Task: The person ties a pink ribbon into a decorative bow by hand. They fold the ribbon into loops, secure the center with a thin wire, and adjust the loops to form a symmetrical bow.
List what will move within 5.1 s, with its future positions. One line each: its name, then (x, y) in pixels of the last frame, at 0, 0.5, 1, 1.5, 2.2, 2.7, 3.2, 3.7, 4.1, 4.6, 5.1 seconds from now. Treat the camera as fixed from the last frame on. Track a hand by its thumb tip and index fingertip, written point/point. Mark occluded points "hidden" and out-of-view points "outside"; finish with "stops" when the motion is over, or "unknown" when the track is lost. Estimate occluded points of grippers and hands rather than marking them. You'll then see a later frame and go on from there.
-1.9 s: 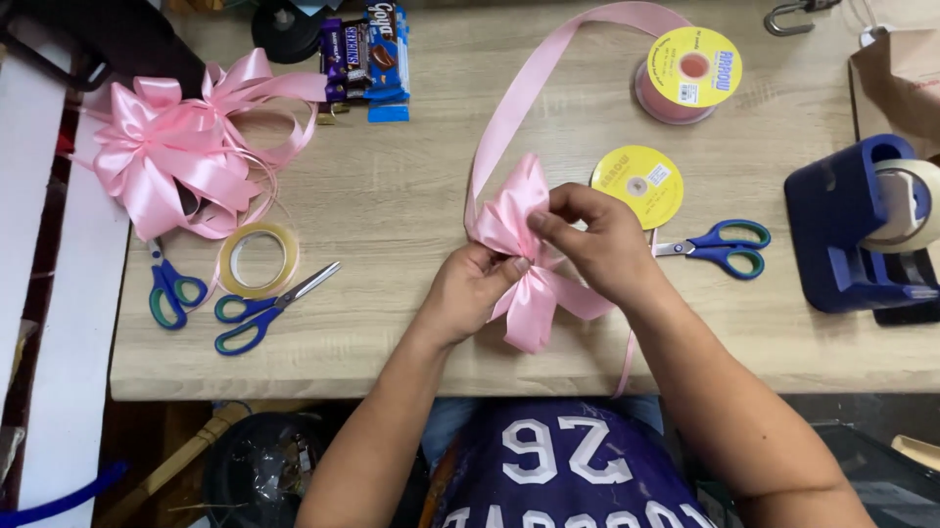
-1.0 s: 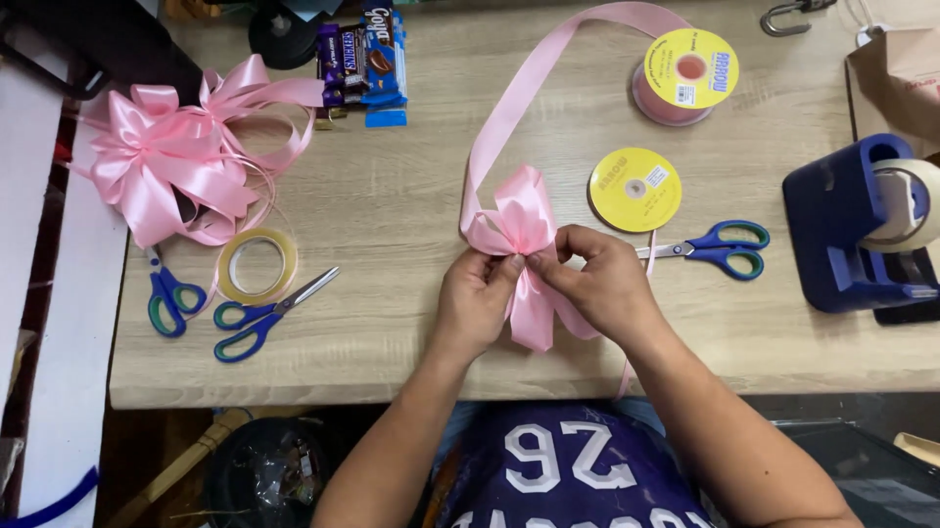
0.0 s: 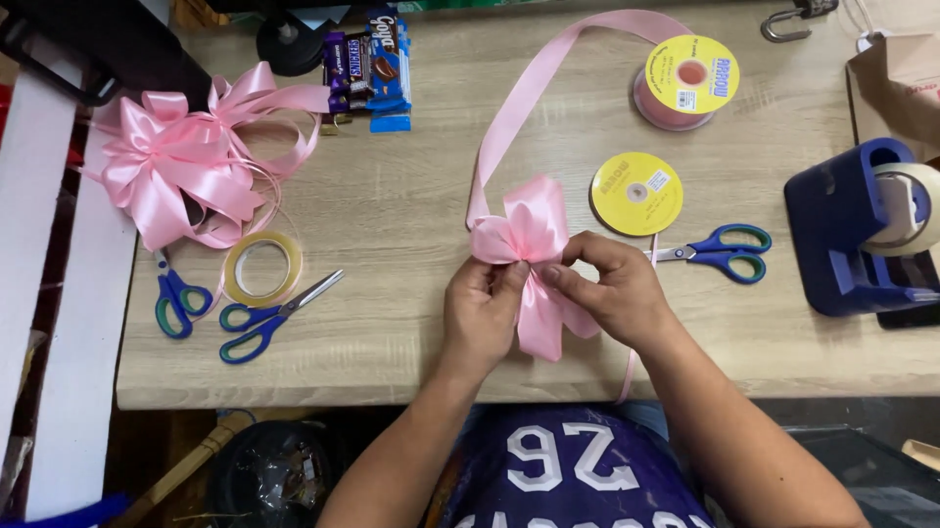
pink satin ribbon bow: (529, 263) (539, 270) (542, 270) (543, 273) (545, 272) (544, 269) (537, 268) (522, 261) (535, 264) (546, 276) (532, 256)
left hand: (517, 266)/(518, 259) (532, 278)/(529, 257) (527, 277)/(537, 260) (537, 281)/(535, 266) (537, 277)/(540, 256) (543, 276)/(543, 262) (538, 270)/(530, 276) (510, 262)/(520, 263) (518, 272)/(518, 257) (540, 287)/(530, 265) (517, 251)/(523, 242)
right hand: (546, 272)/(548, 268) (546, 276)/(563, 272) (550, 282)/(556, 283) (558, 280)/(570, 277) (551, 280)/(564, 277) (556, 270)/(566, 270) (549, 275)/(565, 276) (569, 324)/(529, 272) (583, 316)/(540, 271) (584, 311)/(548, 273) (654, 288)/(615, 247)

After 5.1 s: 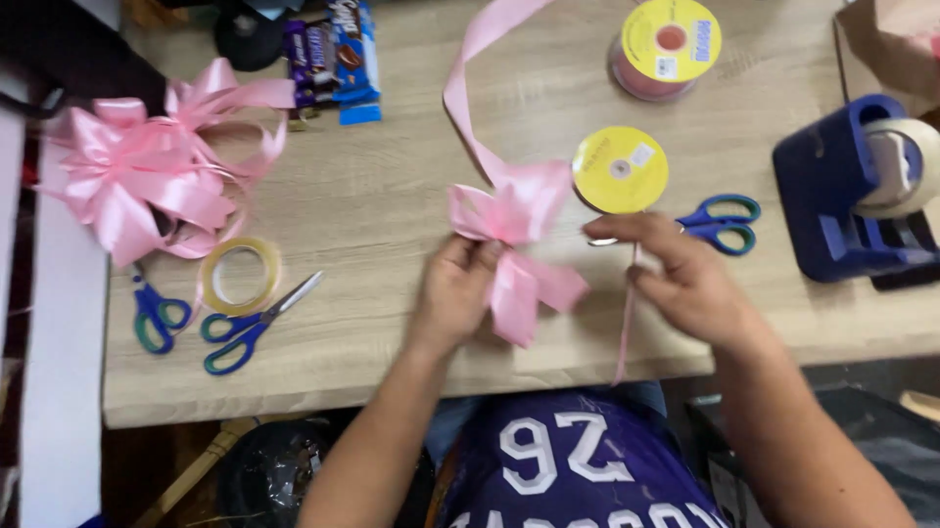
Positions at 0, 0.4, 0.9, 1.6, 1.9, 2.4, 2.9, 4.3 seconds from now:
pink satin ribbon bow: (511, 245) (422, 207) (486, 241) (427, 246) (425, 242) (440, 251) (468, 248) (492, 249)
thin pink ribbon strip: (627, 315) (624, 296) (549, 284) (529, 216) (519, 205) (514, 233) (514, 242) (531, 253)
left hand: (495, 241)/(501, 231) (409, 204)/(410, 192) (470, 233)/(482, 215) (407, 239)/(431, 215) (405, 226)/(429, 219) (418, 248)/(434, 228) (450, 242)/(468, 220) (486, 245)/(502, 214)
right hand: (636, 271)/(594, 231) (625, 384)/(596, 355) (580, 233)/(579, 233) (615, 172)/(624, 172) (689, 180)/(693, 151) (559, 214)/(553, 207) (538, 232)/(531, 217) (527, 264)/(529, 251)

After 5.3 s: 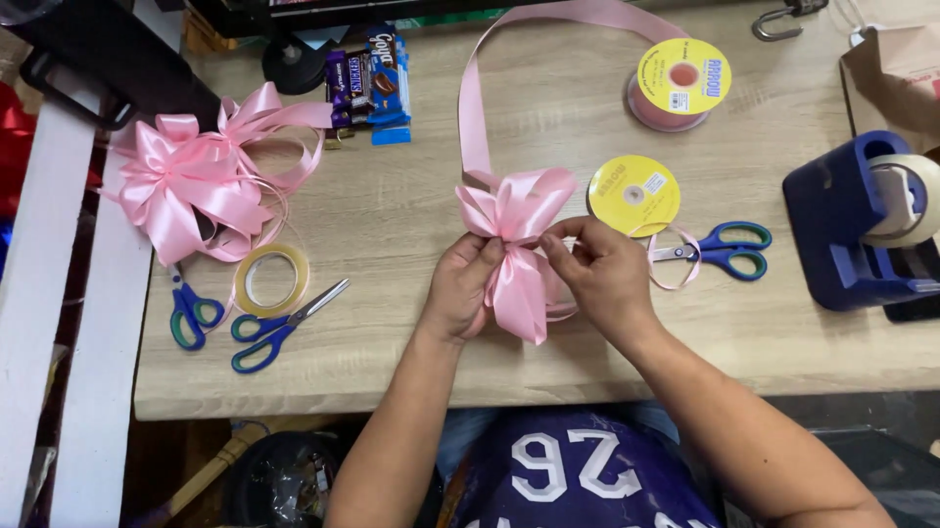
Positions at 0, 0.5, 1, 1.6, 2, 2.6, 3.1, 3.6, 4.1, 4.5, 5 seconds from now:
pink satin ribbon bow: (514, 243) (514, 236) (521, 240) (563, 264) (572, 259) (570, 255) (504, 217) (427, 203) (453, 233) (447, 233) (442, 330)
thin pink ribbon strip: (558, 308) (538, 240) (560, 311) (562, 335) (567, 330) (561, 321) (657, 256) (521, 289) (502, 271) (516, 316) (476, 406)
flat yellow ribbon spool: (633, 195) (633, 195) (633, 195) (633, 195) (633, 195) (633, 195) (633, 195) (633, 195) (633, 195) (605, 188) (525, 228)
left hand: (502, 236)/(508, 235) (504, 226)/(508, 225) (513, 240)/(512, 234) (547, 268)/(547, 254) (567, 268)/(560, 263) (560, 264)/(554, 258) (488, 222)/(484, 213) (413, 206)/(412, 201) (444, 248)/(434, 251) (430, 246)/(423, 242) (410, 340)/(404, 302)
right hand: (546, 240)/(551, 234) (544, 236)/(552, 236) (557, 238)/(562, 222) (552, 236)/(554, 237) (564, 247)/(557, 258) (551, 242)/(554, 242) (530, 321)/(527, 317) (689, 363)/(678, 377) (537, 214)/(534, 207) (562, 264)/(550, 272) (692, 421)/(669, 428)

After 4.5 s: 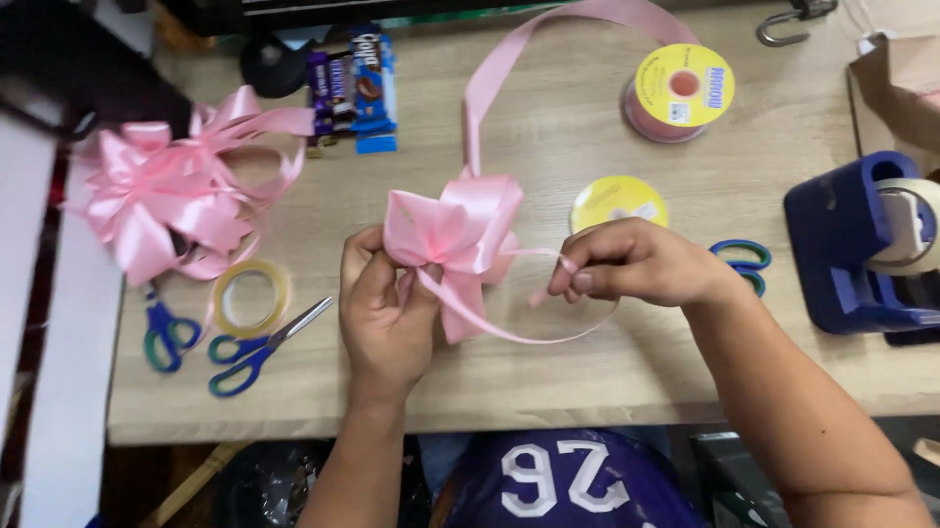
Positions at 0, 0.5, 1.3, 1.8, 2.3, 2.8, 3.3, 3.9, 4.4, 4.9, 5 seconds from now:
pink satin ribbon bow: (452, 249) (447, 360) (418, 271) (455, 262) (504, 262) (508, 259) (518, 237) (534, 229) (543, 226) (520, 224) (529, 225)
thin pink ribbon strip: (521, 337) (482, 449) (525, 362) (567, 331) (571, 370) (572, 364) (583, 389) (591, 386) (596, 377) (562, 377) (538, 361)
flat yellow ribbon spool: (618, 210) (538, 260) stops
left hand: (435, 262)/(428, 258) (414, 371)/(408, 328) (390, 283)/(381, 237) (438, 276)/(435, 258) (487, 267)/(483, 258) (488, 261)/(483, 253) (505, 235)/(501, 237) (531, 220)/(523, 235) (542, 218)/(535, 234) (513, 218)/(501, 227) (518, 222)/(503, 227)
right hand: (570, 283)/(557, 292) (719, 493)/(686, 482) (578, 337)/(544, 290) (565, 222)/(579, 233) (598, 248)/(582, 208) (531, 271)/(537, 264) (526, 232)/(532, 232) (538, 224)/(533, 209) (536, 218)/(542, 199) (566, 210)/(567, 197) (540, 239)/(542, 226)

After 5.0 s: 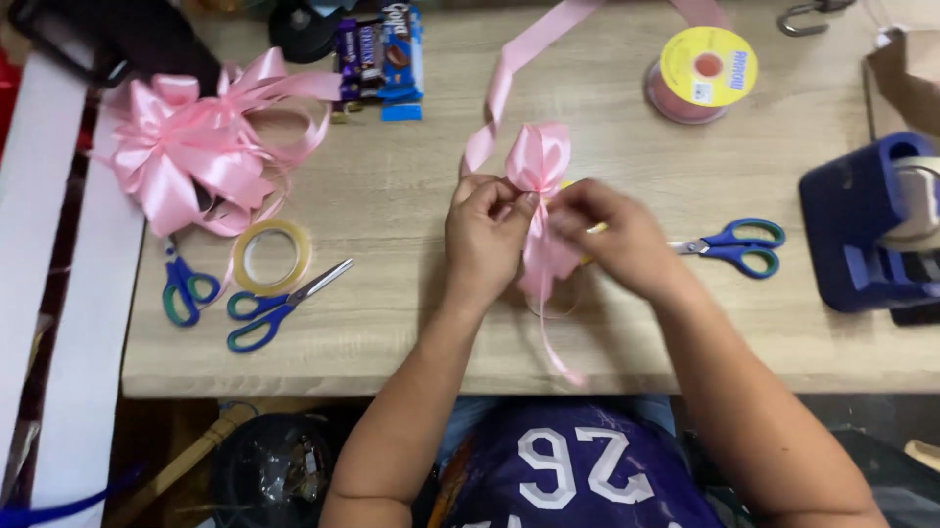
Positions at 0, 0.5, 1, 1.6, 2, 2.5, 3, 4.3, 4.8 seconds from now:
pink satin ribbon bow: (540, 201) (555, 204) (617, 212) (591, 225) (586, 250) (579, 244) (568, 246) (538, 232) (544, 253)
thin pink ribbon strip: (548, 337) (538, 348) (574, 336) (596, 359) (638, 333) (639, 331) (641, 334) (618, 332) (589, 369)
left hand: (530, 197)/(514, 203) (505, 213)/(494, 179) (599, 222)/(604, 183) (573, 221)/(565, 199) (576, 228)/(571, 237) (581, 239)/(579, 224) (570, 237)/(572, 229) (536, 242)/(529, 217) (529, 261)/(531, 246)
right hand: (552, 215)/(553, 203) (587, 197)/(576, 199) (633, 206)/(629, 221) (622, 218)/(607, 215) (599, 224)/(601, 233) (599, 228)/(602, 231) (589, 242)/(591, 234) (565, 225)/(564, 222) (562, 224)/(564, 228)

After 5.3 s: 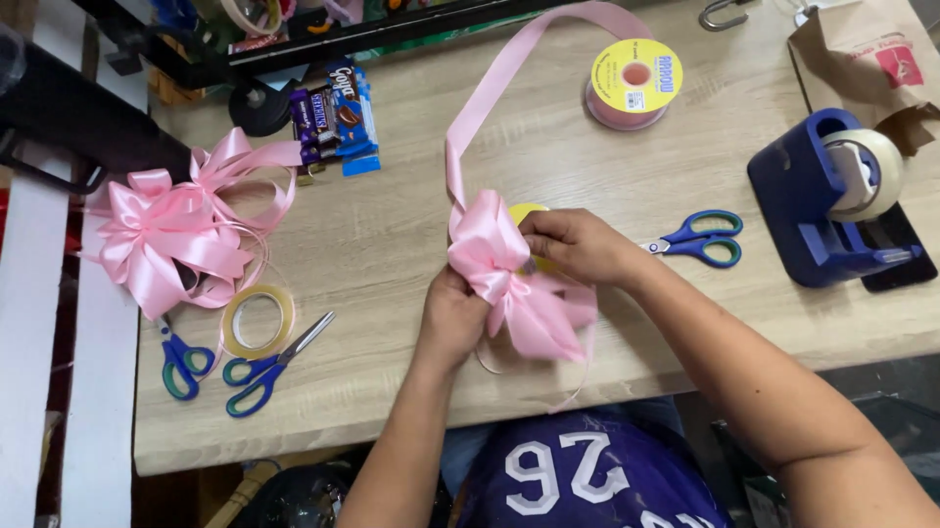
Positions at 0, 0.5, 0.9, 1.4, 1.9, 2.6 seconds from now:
pink satin ribbon bow: (510, 274) (496, 255) (488, 273) (510, 273) (530, 277) (548, 265)
thin pink ribbon strip: (587, 367) (590, 343) (596, 349) (604, 344) (617, 384) (605, 364)
left hand: (503, 281)/(493, 264) (498, 269)/(485, 250) (487, 276)/(482, 263) (505, 279)/(505, 269) (520, 283)/(520, 274) (529, 270)/(515, 243)
right hand: (523, 239)/(519, 244) (526, 246)/(524, 244) (526, 261)/(525, 263) (539, 245)/(536, 245) (541, 248)/(531, 250) (553, 290)/(540, 243)

